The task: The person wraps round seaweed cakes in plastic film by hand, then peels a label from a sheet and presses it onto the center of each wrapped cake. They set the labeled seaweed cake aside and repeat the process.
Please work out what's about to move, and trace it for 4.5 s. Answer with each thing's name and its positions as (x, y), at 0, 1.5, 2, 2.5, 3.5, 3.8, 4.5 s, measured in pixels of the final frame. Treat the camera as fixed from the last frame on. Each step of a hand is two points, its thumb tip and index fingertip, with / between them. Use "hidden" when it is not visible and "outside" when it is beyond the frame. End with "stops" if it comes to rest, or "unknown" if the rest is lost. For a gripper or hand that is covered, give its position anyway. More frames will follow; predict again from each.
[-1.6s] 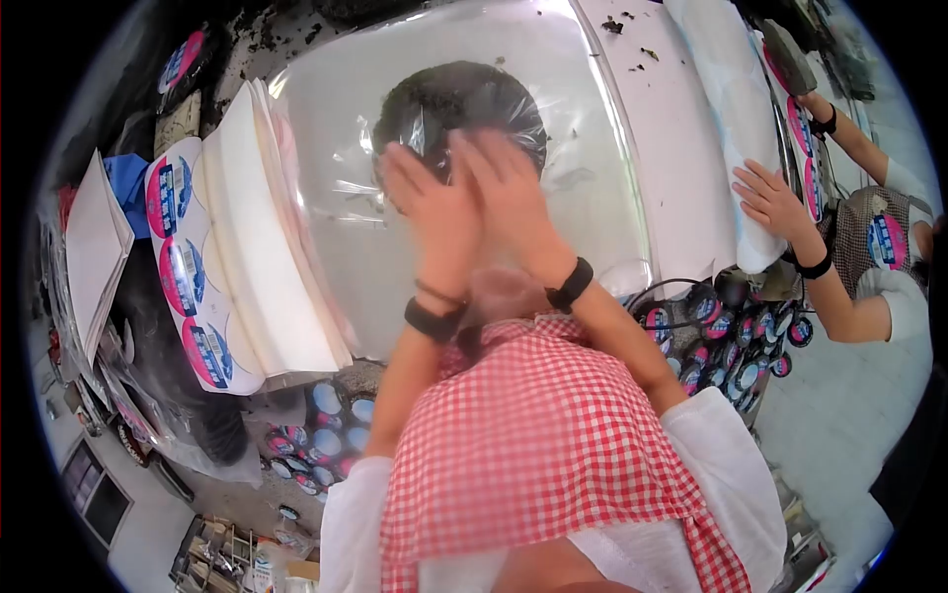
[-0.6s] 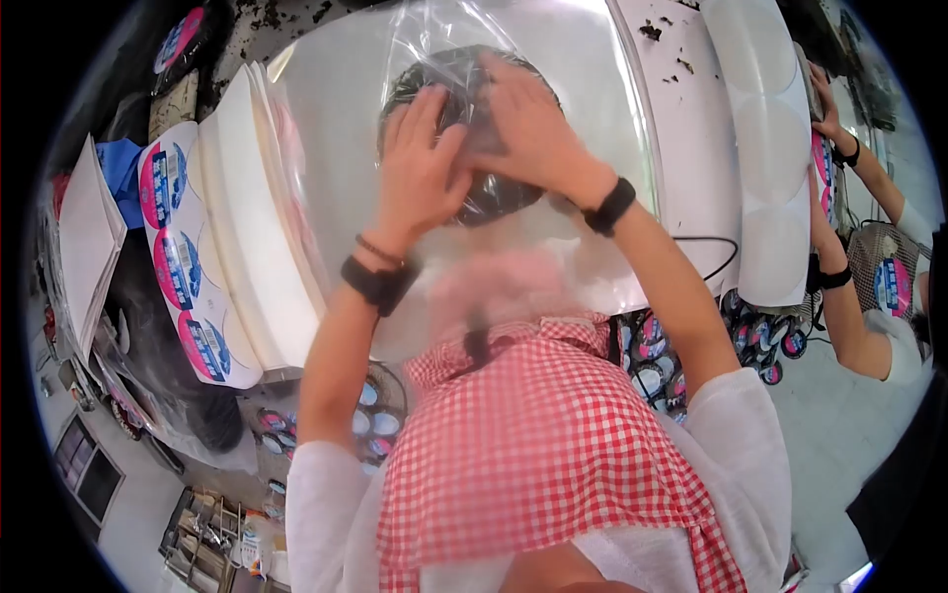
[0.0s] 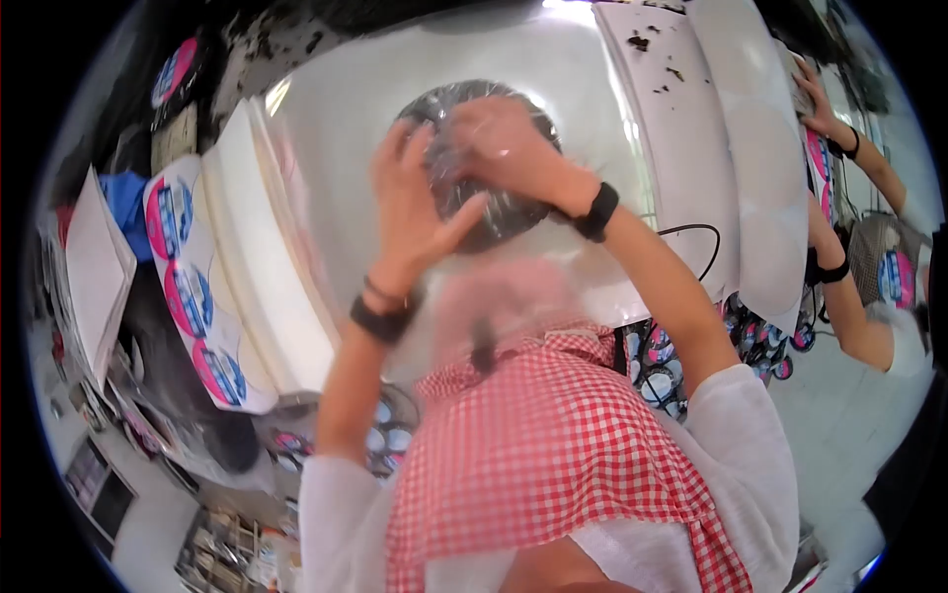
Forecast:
clear plastic film sheet: (474, 160) (485, 174) hidden hidden hidden (490, 174) (485, 173)
round light blue label: (748, 267) (748, 267) (748, 267) (788, 245) stops
left hand: (473, 180)/(440, 130) (494, 156)/(505, 129) unknown
right hand: (456, 168)/(448, 138) (744, 256)/(764, 253) (750, 251)/(768, 249) (757, 248)/(771, 247) (765, 252)/(780, 250) (754, 250)/(770, 248) (760, 250)/(766, 247)

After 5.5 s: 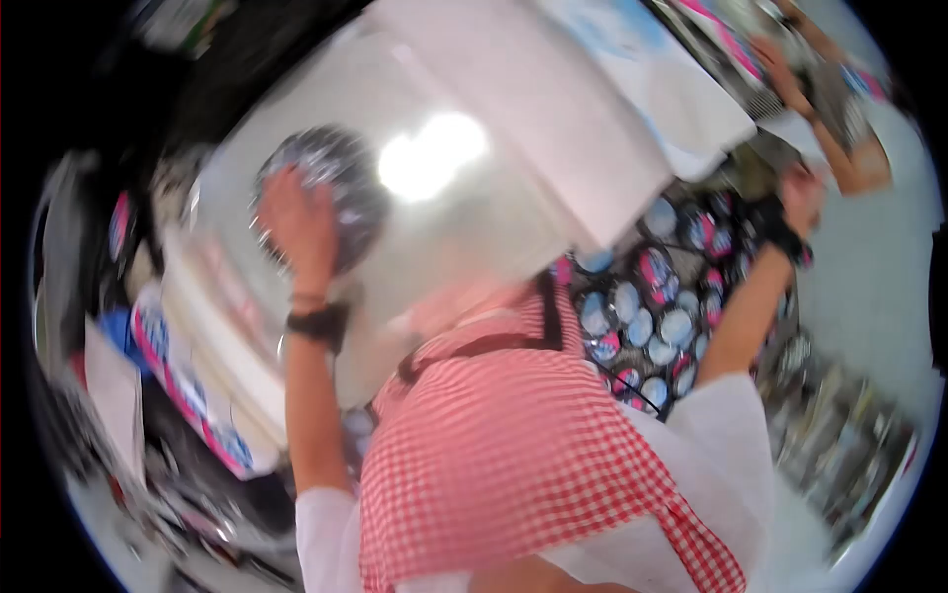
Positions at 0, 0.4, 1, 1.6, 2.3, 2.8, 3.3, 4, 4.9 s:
round dark seaweed cake: (320, 200) (322, 201) (310, 214) (331, 202) (303, 207) (308, 209) (310, 207) (308, 206) (265, 208)
clear plastic film sheet: (320, 200) (322, 201) (310, 214) (331, 202) (303, 207) (308, 209) (310, 207) (308, 206) (265, 208)
round light blue label: (792, 136) (779, 74) (291, 186) (286, 206) (295, 199) (297, 213) (302, 208) (300, 210) hidden
small white paper scrap: hidden hidden (328, 121) (319, 138) (319, 142) (321, 144) (323, 133) hidden hidden
left hand: (320, 186)/(300, 170) (317, 182)/(299, 165) (321, 194)/(307, 173) (355, 219)/(331, 195) (313, 204)/(290, 184) (246, 249)/(234, 224) (329, 179)/(294, 156) (330, 179)/(298, 156) (227, 355)/(225, 355)
right hand: (814, 158)/(805, 145) (829, 118)/(810, 97) (349, 200)/(302, 197) (346, 219)/(308, 198) (282, 200)/(273, 170) (289, 248)/(261, 223) (329, 129)/(328, 124) (395, 1)/outside (328, 248)/(293, 224)

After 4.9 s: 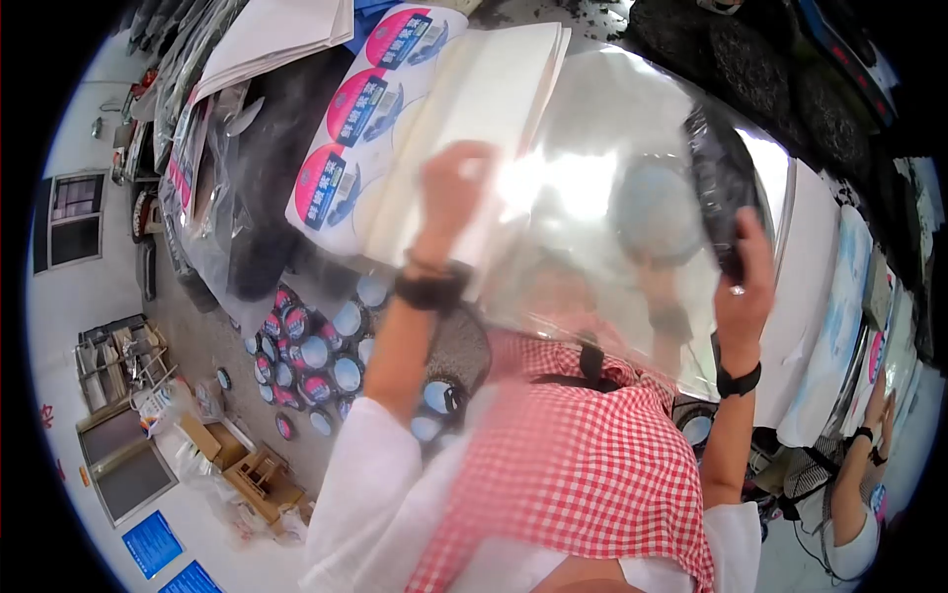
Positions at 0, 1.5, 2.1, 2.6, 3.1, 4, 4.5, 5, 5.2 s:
round dark seaweed cake: (723, 190) hidden (675, 209) (676, 210) (686, 208) (692, 197) hidden hidden hidden
round dark seaweed cake: hidden hidden hidden hidden hidden hidden (835, 122) (844, 131) (828, 169)
clear plastic film sheet: (723, 190) hidden (675, 209) (676, 210) (686, 208) (692, 197) hidden hidden hidden
round pink and blue label: (327, 187) (331, 184) (336, 190) (321, 172) (147, 223) (693, 189) hidden hidden hidden
left hand: (510, 162)/(504, 157) (341, 202)/(337, 193) (365, 206)/(354, 196) (302, 191)/(304, 190) (172, 257)/(178, 229) (696, 213)/(706, 168) (217, 306)/(202, 110) (643, 127)/(674, 124) (705, 186)/(686, 150)

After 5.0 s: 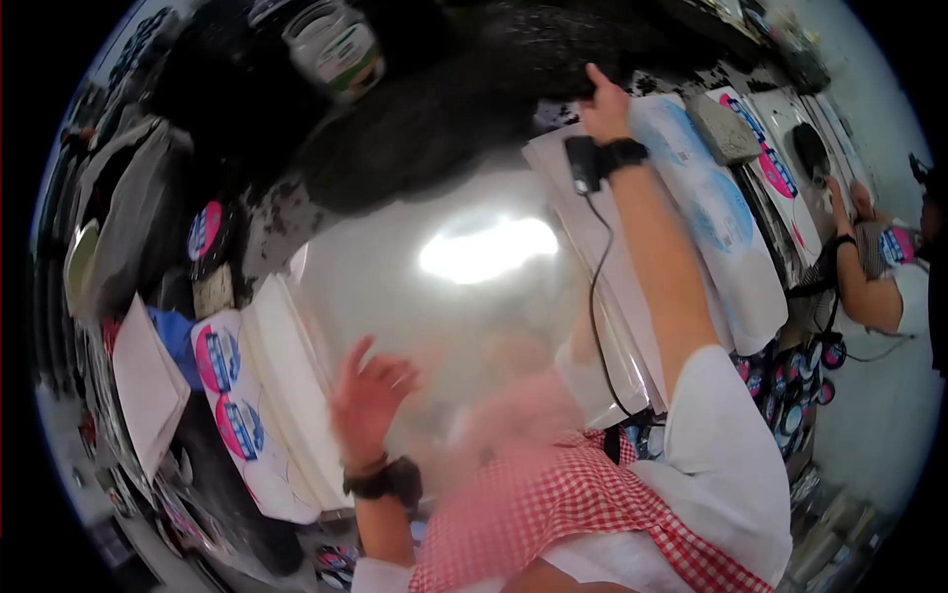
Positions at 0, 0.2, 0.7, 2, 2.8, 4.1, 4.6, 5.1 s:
round dark seaweed cake: (548, 52) (531, 152) (460, 368) (460, 349) (460, 351) (455, 330) stops
clear plastic film sheet: (467, 304) (467, 304) (467, 304) (468, 321) (474, 321) (463, 285) (473, 292) (475, 305)
left hand: (319, 408)/(358, 329) (404, 372)/(401, 310) (416, 370)/(399, 352) (439, 455)/(435, 451) (464, 397)/(435, 387) (455, 330)/(445, 317) (470, 333)/(441, 316) (474, 337)/(442, 313)
right hand: (586, 72)/(590, 68) (598, 176)/(586, 158) (511, 337)/(521, 308) (468, 381)/(452, 346) (494, 383)/(501, 382) (465, 331)/(468, 310) (459, 337)/(450, 305) (455, 330)/(441, 301)

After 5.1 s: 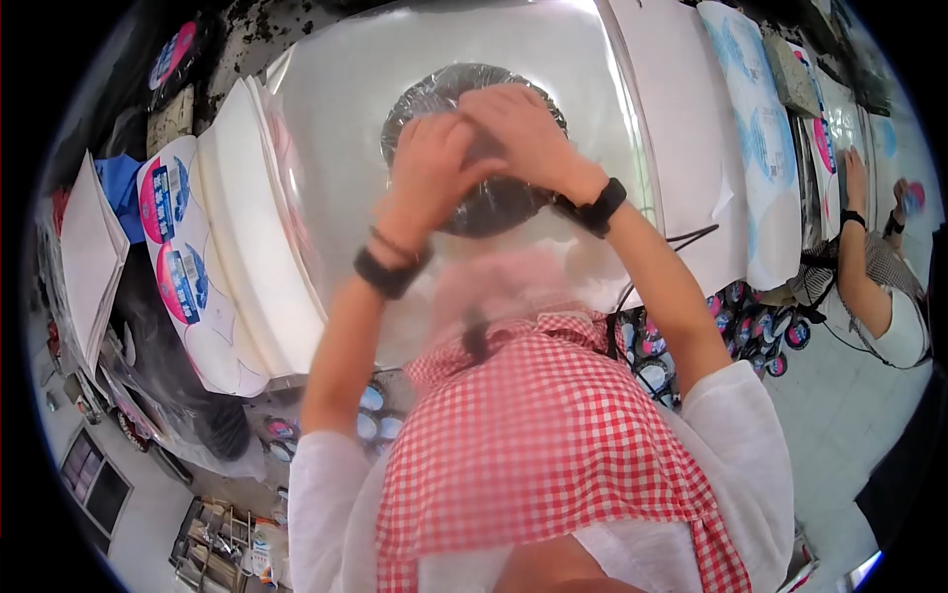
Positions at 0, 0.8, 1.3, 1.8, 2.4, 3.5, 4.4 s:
round light blue label: (766, 145) (766, 145) (768, 141) (779, 159) (857, 202) (476, 149) hidden
left hand: (497, 165)/(463, 128) (496, 142)/(500, 120) (492, 138)/(498, 120) (496, 137)/(499, 118) (494, 134)/(478, 112) (399, 154)/(391, 109) (230, 252)/(222, 247)
right hand: (471, 154)/(465, 113) (531, 173)/(526, 124) (755, 147)/(765, 145) (758, 150)/(766, 146) (839, 224)/(846, 200) (430, 153)/(425, 106) (490, 227)/(455, 185)

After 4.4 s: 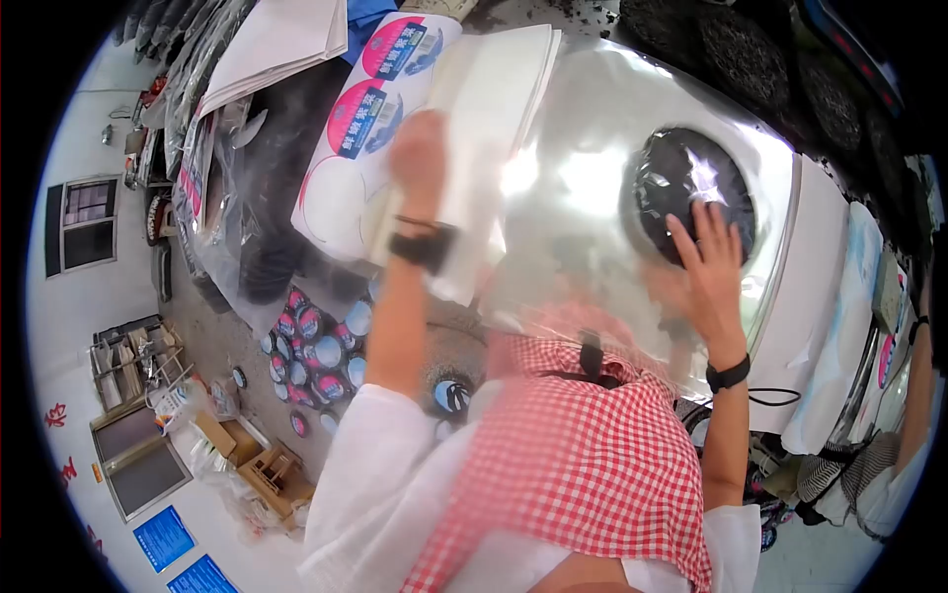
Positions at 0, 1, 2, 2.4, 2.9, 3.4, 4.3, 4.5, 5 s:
round dark seaweed cake: (693, 199) (694, 201) (689, 179) hidden hidden hidden hidden hidden hidden
round dark seaweed cake: hidden hidden (792, 81) (746, 60) (721, 175) (700, 226) (696, 211) (700, 206) (701, 184)
clear plastic film sheet: (693, 199) (694, 201) (689, 179) hidden hidden hidden hidden hidden hidden
clear plastic film sheet: hidden hidden hidden (638, 218) (638, 218) (638, 218) (629, 240) (640, 213) (650, 188)
round pink and blue label: (364, 119) (175, 159) (692, 172) hidden hidden hidden hidden hidden hidden
left hand: (454, 128)/(449, 120) (233, 179)/(229, 186) (619, 133)/(614, 104) (324, 165)/(396, 13) (669, 158)/(647, 135) (606, 244)/(603, 220) (629, 217)/(624, 206) (687, 240)/(680, 189) (675, 211)/(682, 171)
right hand: (670, 265)/(680, 217) (727, 254)/(760, 230) (753, 234)/(768, 195) (770, 91)/(786, 128) (731, 232)/(739, 242) (652, 253)/(670, 212) (669, 253)/(676, 241) (694, 241)/(701, 240) (681, 212)/(700, 182)

